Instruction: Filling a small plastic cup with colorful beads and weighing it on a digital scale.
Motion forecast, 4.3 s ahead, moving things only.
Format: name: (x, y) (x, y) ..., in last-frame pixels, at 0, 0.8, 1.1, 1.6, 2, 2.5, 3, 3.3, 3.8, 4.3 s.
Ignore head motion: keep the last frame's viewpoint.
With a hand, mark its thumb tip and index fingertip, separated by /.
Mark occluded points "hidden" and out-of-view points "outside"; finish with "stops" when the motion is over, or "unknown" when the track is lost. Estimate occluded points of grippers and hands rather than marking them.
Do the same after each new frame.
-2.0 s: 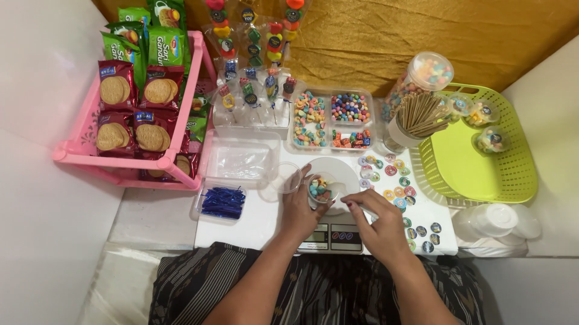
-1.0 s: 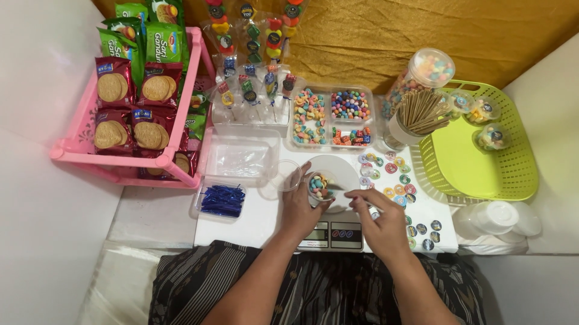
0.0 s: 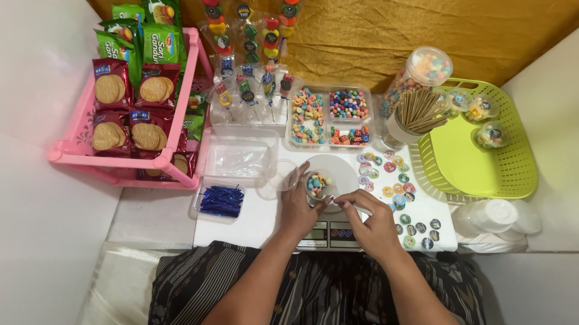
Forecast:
right hand: (345, 201)/(335, 204) (347, 196)/(334, 193) (352, 193)/(339, 190) (350, 196)/(338, 193) (342, 200)/(333, 198) (347, 200)/(337, 201) (344, 202)/(335, 205) (342, 200)/(332, 201) (341, 200)/(330, 197) (344, 199)/(333, 197)

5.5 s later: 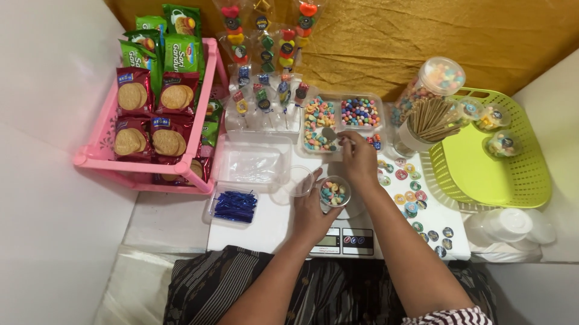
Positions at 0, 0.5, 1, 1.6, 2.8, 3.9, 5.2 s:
small metal spoon: (342, 140) (340, 140) (351, 146) (360, 197) (363, 201) (352, 213) (347, 207)
right hand: (345, 141)/(338, 136) (354, 139)/(344, 135) (374, 150)/(364, 142) (372, 208)/(361, 196) (375, 210)/(364, 205) (357, 221)/(352, 217) (354, 212)/(345, 209)

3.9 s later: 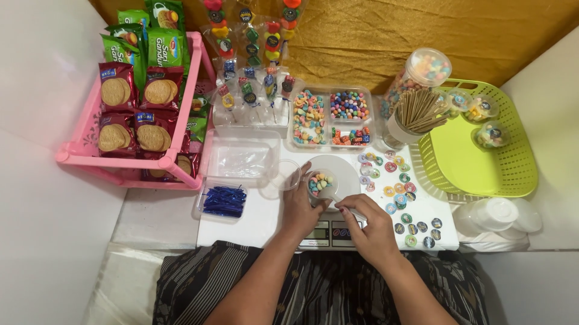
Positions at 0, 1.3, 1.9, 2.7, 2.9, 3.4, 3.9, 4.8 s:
small metal spoon: (337, 204) (333, 199) (349, 200) (339, 200) (350, 193) (347, 193) (343, 197) (330, 106)
right hand: (343, 212)/(338, 208) (340, 203)/(331, 200) (358, 201)/(349, 202) (347, 202)/(337, 202) (360, 195)/(348, 194) (356, 196)/(345, 193) (350, 199)/(339, 199) (333, 107)/(324, 101)

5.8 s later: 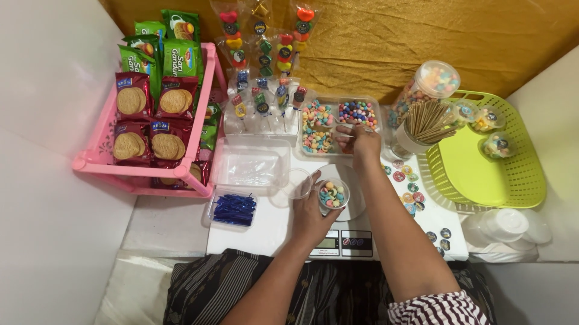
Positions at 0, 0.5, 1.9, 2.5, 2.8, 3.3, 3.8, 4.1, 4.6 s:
small metal spoon: (341, 135) (346, 140) (366, 204) (360, 205) (361, 203) (361, 205) (357, 206) (368, 201) (363, 208)
right hand: (359, 129)/(350, 123) (362, 131)/(351, 126) (377, 209)/(363, 203) (373, 212)/(359, 207) (373, 210)/(359, 202) (372, 212)/(358, 205) (369, 212)/(354, 203) (378, 208)/(366, 202) (372, 215)/(363, 208)

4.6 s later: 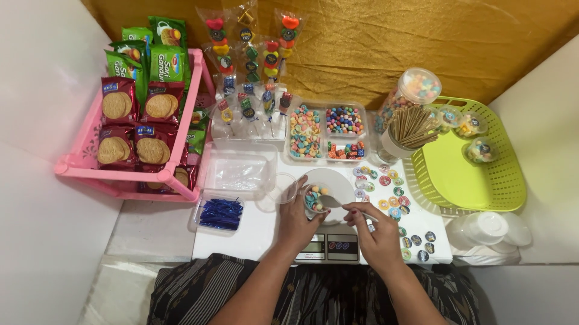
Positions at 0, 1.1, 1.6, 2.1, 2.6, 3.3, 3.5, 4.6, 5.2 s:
small metal spoon: (346, 207) (342, 204) (336, 205) (346, 156) (322, 124) (322, 132) (331, 136) (344, 202) (337, 205)
right hand: (354, 214)/(345, 207) (351, 214)/(344, 204) (342, 215)/(337, 205) (362, 158)/(349, 153) (323, 125)/(316, 122) (344, 126)/(334, 120) (354, 130)/(344, 123) (353, 208)/(342, 202) (346, 210)/(336, 206)

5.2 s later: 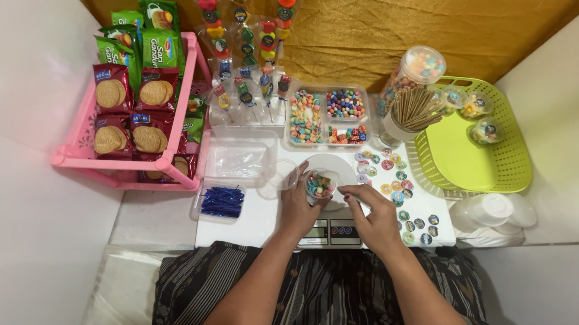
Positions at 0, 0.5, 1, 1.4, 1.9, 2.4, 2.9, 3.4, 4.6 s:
right hand: (349, 194)/(339, 190) (351, 193)/(338, 190) (354, 193)/(344, 188) (354, 192)/(343, 188) (349, 194)/(338, 191) (354, 191)/(344, 190) (359, 193)/(349, 195) (359, 193)/(350, 196) (345, 197)/(335, 199)

